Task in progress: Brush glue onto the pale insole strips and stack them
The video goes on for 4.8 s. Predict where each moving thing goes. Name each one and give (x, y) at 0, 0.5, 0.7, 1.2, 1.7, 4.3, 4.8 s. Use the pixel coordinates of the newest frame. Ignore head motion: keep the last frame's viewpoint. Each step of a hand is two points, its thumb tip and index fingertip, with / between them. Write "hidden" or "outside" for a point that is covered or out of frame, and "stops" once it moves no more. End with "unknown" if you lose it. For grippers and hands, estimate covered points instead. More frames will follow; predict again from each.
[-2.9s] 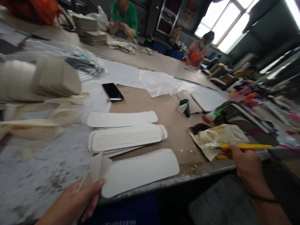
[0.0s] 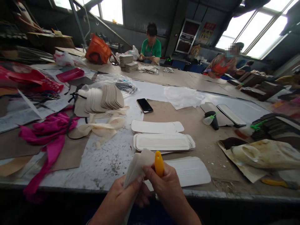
yellow-handled glue brush: (159, 167) (167, 172) (174, 174) (195, 178) (158, 168) (219, 169) (227, 176)
bunch of thin fabric strips: (135, 178) (137, 175) (140, 176) outside (145, 218) hidden (121, 187)
thin translucent fabric strip: hidden hidden (161, 159) (197, 196) (180, 187) (169, 176) (177, 175)
left hand: (148, 174)/(147, 191) (156, 171)/(148, 172) (158, 174)/(152, 169) (139, 221)/(149, 212) (138, 197)/(146, 191) unknown
right hand: (144, 165)/(148, 175) (151, 164)/(154, 171) (160, 161)/(159, 168) (185, 183)/(192, 191) (157, 178)/(165, 179) (210, 166)/(209, 171) (209, 166)/(213, 175)

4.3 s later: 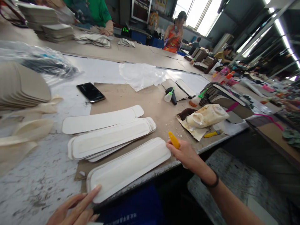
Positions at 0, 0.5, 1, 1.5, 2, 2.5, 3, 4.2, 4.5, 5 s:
yellow-handled glue brush: (176, 142) (179, 151) (167, 156) (154, 114) (147, 143) (120, 170) (164, 154) (111, 194) (119, 183) (131, 184)
bunch of thin fabric strips: hidden outside outside (32, 171) (48, 207) (70, 203) (75, 193) (74, 207) (69, 215) (84, 210)
pale rounded insole strip: (130, 169) (134, 168) (116, 183) (112, 137) stops
thin translucent fabric strip: (130, 169) (137, 166) (120, 180) (114, 138) (110, 138) stops
thin translucent fabric strip: hidden hidden hidden hidden hidden hidden hidden hidden (94, 183) (110, 184)
right hand: (168, 143)/(168, 147) (164, 148)/(170, 152) (153, 152)/(160, 159) (144, 118)/(152, 126) (146, 131)/(141, 145) (106, 171)/(116, 170) (156, 150)/(158, 154) (86, 204)/(95, 205) (94, 183)/(104, 187) (108, 184)/(114, 195)

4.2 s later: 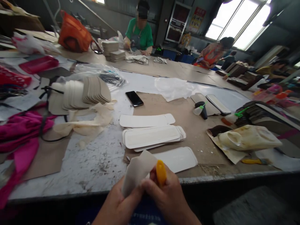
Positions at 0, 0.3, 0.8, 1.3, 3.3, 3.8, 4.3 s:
yellow-handled glue brush: (161, 176) (166, 171) (173, 175) (183, 164) (192, 152) (190, 152) (200, 157)
bunch of thin fabric strips: (136, 176) (132, 181) (139, 182) outside hidden hidden (132, 192)
thin translucent fabric strip: hidden (150, 164) (159, 169) (193, 192) (160, 167) (159, 166) (164, 164)
left hand: (148, 180)/(141, 191) (146, 178)/(147, 192) (156, 181)/(152, 189) (133, 214)/(137, 204) unknown
right hand: (145, 176)/(149, 181) (151, 163)/(152, 171) (158, 168)/(157, 181) (174, 176)/(187, 183) (191, 156)/(192, 159) (191, 156)/(192, 158) (196, 157)/(194, 160)

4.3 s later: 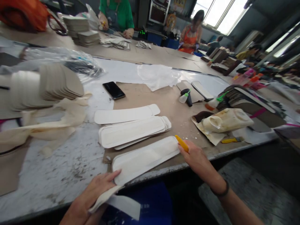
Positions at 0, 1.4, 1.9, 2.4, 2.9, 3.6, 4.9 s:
yellow-handled glue brush: (183, 145) (185, 154) (184, 151) (175, 122) (162, 151) (163, 154) (147, 168)
bunch of thin fabric strips: (109, 198) hidden (82, 195) (77, 151) (101, 171) (104, 173) hidden
pale rounded insole strip: (146, 159) (138, 166) (141, 161) (129, 132) (127, 131) stops
thin translucent fabric strip: (146, 159) (138, 166) (141, 161) (129, 132) (127, 131) stops
right hand: (179, 146)/(178, 148) (171, 151)/(179, 160) (168, 148)/(177, 157) (163, 123)/(168, 130) (163, 137)/(153, 149) (152, 152)/(155, 154) (141, 166)/(142, 166)

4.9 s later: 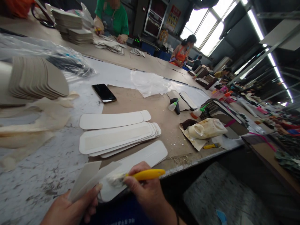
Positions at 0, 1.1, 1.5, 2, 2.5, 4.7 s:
yellow-handled glue brush: (138, 176) (120, 171) (141, 169) (124, 170) (109, 174) (171, 149)
bunch of thin fabric strips: hidden (82, 196) (93, 214) outside (104, 217) hidden
thin translucent fabric strip: hidden (99, 167) (118, 178) (140, 202) (137, 190) (136, 165)
right hand: (133, 174)/(134, 174) (92, 181)/(102, 182) (123, 166)/(126, 171) (124, 180)/(133, 183) (112, 180)/(119, 177) (169, 149)/(167, 152)

